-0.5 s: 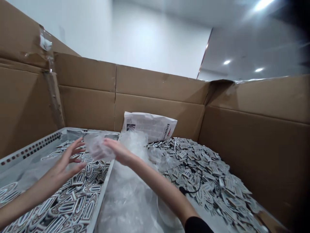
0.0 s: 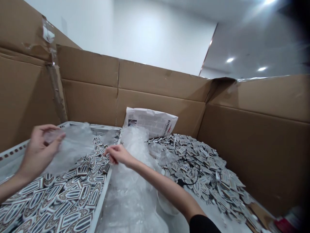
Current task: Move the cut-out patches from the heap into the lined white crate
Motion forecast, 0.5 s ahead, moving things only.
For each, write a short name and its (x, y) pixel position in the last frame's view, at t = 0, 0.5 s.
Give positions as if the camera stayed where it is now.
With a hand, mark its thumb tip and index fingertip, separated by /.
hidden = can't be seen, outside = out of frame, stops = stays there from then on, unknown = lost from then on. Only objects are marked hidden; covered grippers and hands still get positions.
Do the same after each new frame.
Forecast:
translucent plastic sheet: (70, 148) (54, 160)
left hand: (63, 134)/(55, 130) (109, 162)/(110, 159)
right hand: (109, 148)/(105, 154) (132, 160)/(129, 140)

